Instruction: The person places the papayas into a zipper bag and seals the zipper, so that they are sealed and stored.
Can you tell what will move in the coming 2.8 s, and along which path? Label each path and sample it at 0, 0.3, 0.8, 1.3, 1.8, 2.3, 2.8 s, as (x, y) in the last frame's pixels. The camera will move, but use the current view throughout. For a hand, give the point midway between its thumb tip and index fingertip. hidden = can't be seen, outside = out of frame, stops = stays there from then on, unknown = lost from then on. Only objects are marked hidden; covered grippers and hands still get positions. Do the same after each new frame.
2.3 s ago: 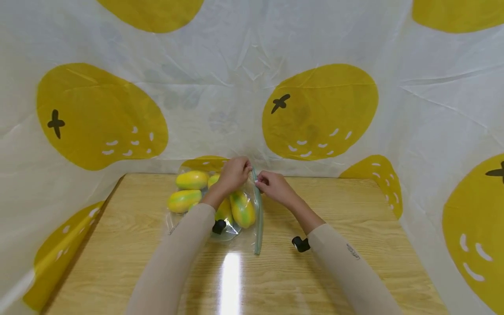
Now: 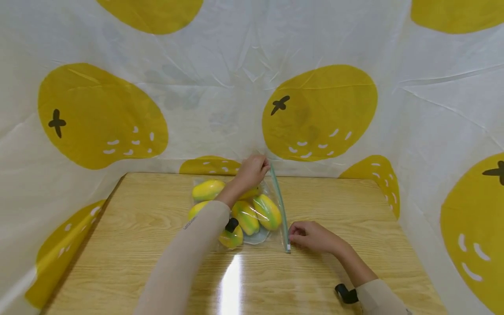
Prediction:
left hand: (274, 169) (274, 172) (271, 174) (245, 175) (207, 187) (206, 199) (215, 199)
right hand: (295, 238) (293, 209) (285, 205) (286, 207) (286, 207) (286, 207) (295, 208)

